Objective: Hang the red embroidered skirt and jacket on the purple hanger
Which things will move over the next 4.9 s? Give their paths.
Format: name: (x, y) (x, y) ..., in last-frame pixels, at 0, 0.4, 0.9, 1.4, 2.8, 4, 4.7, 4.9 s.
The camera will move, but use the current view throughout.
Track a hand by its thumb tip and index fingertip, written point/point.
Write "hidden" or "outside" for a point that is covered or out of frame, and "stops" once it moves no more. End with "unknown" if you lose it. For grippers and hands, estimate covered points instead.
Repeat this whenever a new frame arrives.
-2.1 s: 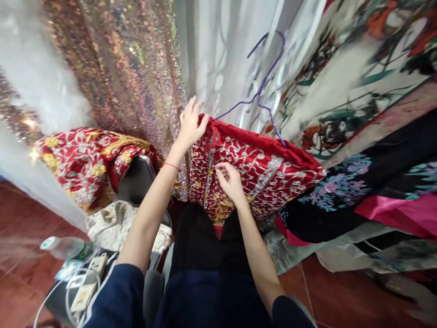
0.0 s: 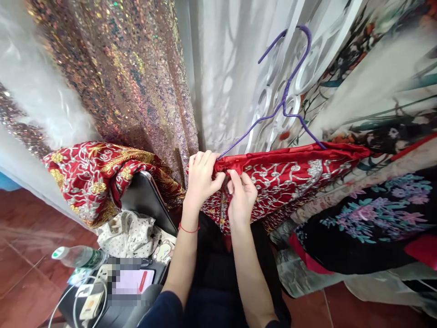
red embroidered skirt: (273, 182) (269, 183) (272, 184) (271, 181) (258, 180) (260, 211) (222, 274) outside
left hand: (216, 170)/(220, 160) (209, 172)/(219, 158) (230, 159)/(220, 163) (226, 156)/(224, 157) (222, 161)/(220, 157) (224, 184)/(214, 184) (219, 201)/(226, 200) (206, 218)/(230, 209)
right hand: (232, 171)/(230, 176) (324, 215)/(313, 227) (228, 178)/(229, 177) (224, 175)/(222, 180) (266, 178)/(267, 173) (336, 203)/(333, 199) (260, 322)/(260, 307) outside

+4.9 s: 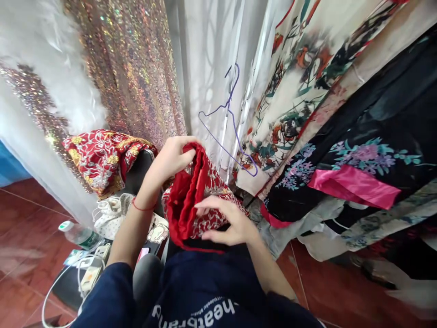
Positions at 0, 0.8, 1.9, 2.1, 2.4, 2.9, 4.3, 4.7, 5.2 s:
red embroidered skirt: (198, 196) (195, 161) (83, 163) (106, 175) (118, 173) (113, 177) (167, 155) (197, 182) (207, 188)
left hand: (191, 153)/(204, 152) (166, 119)/(164, 118) (22, 154)/(33, 147) (65, 197)/(78, 189) (95, 201)/(104, 188) (90, 209)/(94, 209) (75, 186)/(83, 183) (182, 162)/(179, 160) (219, 158)/(213, 165)
right hand: (201, 227)/(196, 202) (190, 112)/(189, 112) (107, 166)/(86, 162) (139, 171)/(119, 156) (142, 169)/(132, 155) (146, 172)/(133, 154) (191, 144)/(186, 143) (221, 172)/(217, 174) (220, 176)/(234, 170)

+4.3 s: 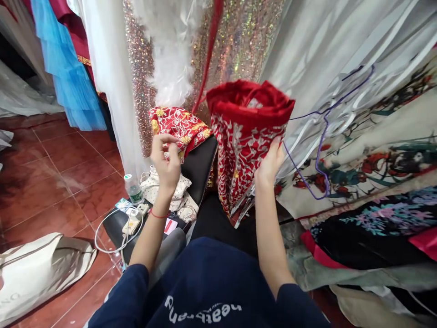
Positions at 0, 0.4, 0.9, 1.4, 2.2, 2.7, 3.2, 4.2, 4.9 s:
red embroidered skirt: (242, 141) (258, 179) (266, 188) (269, 189) (258, 178) (266, 180) (283, 184) (295, 184) (293, 177)
purple wire hanger: (324, 117) (324, 117) (324, 117) (324, 117) (324, 117) (324, 117) (324, 117) (334, 104) (336, 104)
left hand: (172, 144)/(177, 143) (254, 153)/(247, 150) (289, 162)/(277, 166) (275, 134)/(264, 144) (268, 128)/(261, 135) (270, 129)/(262, 140) unknown
right hand: (282, 138)/(265, 135) (289, 177)/(277, 177) (288, 181)/(302, 179) (296, 211)/(292, 206) (261, 199)/(270, 196) (308, 198)/(298, 200) (333, 195)/(324, 200) (379, 167)/(363, 178) (349, 129)/(339, 144)

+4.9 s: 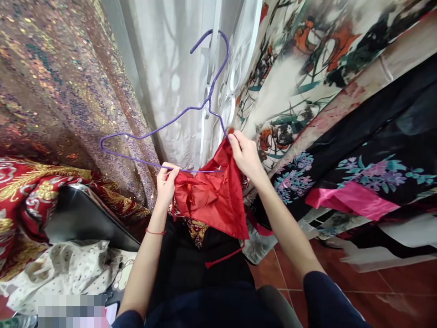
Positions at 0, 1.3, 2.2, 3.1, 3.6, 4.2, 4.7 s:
red embroidered skirt: (210, 200) (183, 189) (206, 180) (207, 176) (198, 178) (201, 180) (204, 181)
purple wire hanger: (208, 106) (207, 107) (220, 106) (218, 107) (218, 103) (220, 107) (221, 106)
left hand: (178, 168)/(177, 172) (84, 112)/(91, 132) (158, 146)/(158, 153) (155, 152)/(156, 143) (152, 141)/(153, 143) (162, 150)/(158, 145) (146, 142)/(141, 142)
right hand: (234, 131)/(234, 146) (221, 138)/(221, 142) (238, 130)/(240, 123) (187, 185)/(186, 187) (190, 133)/(180, 133) (187, 131)/(180, 128) (187, 133)/(181, 133)

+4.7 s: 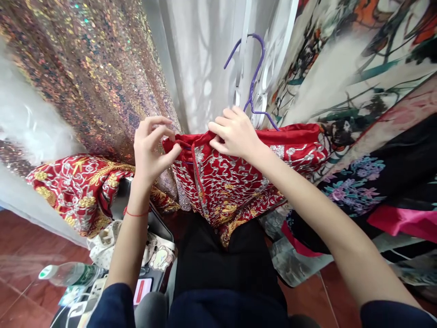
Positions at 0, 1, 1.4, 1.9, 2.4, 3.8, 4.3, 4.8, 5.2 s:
red embroidered skirt: (229, 182) (232, 183) (232, 179) (231, 176) (233, 178) (236, 177) (231, 174) (228, 181) (232, 177)
left hand: (178, 145)/(174, 144) (210, 127)/(200, 120) (205, 144)/(204, 146) (216, 207)/(217, 204) (189, 187)/(187, 185) unknown

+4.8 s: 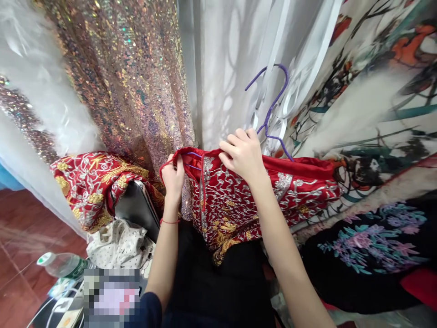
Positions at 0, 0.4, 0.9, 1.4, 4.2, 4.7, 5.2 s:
red embroidered skirt: (236, 200) (241, 198) (240, 201) (254, 194) (257, 195) stops
left hand: (181, 155)/(182, 163) (198, 159)/(201, 166) (216, 170)/(205, 159) (218, 164)/(207, 165) (196, 206)/(196, 211) (205, 197)/(206, 199) (205, 198)/(206, 200)
right hand: (223, 147)/(221, 152) (224, 150)/(224, 153) (235, 155)/(229, 158) (224, 194)/(220, 194) (204, 196)/(200, 205) (204, 192)/(202, 206) (206, 187)/(203, 187)

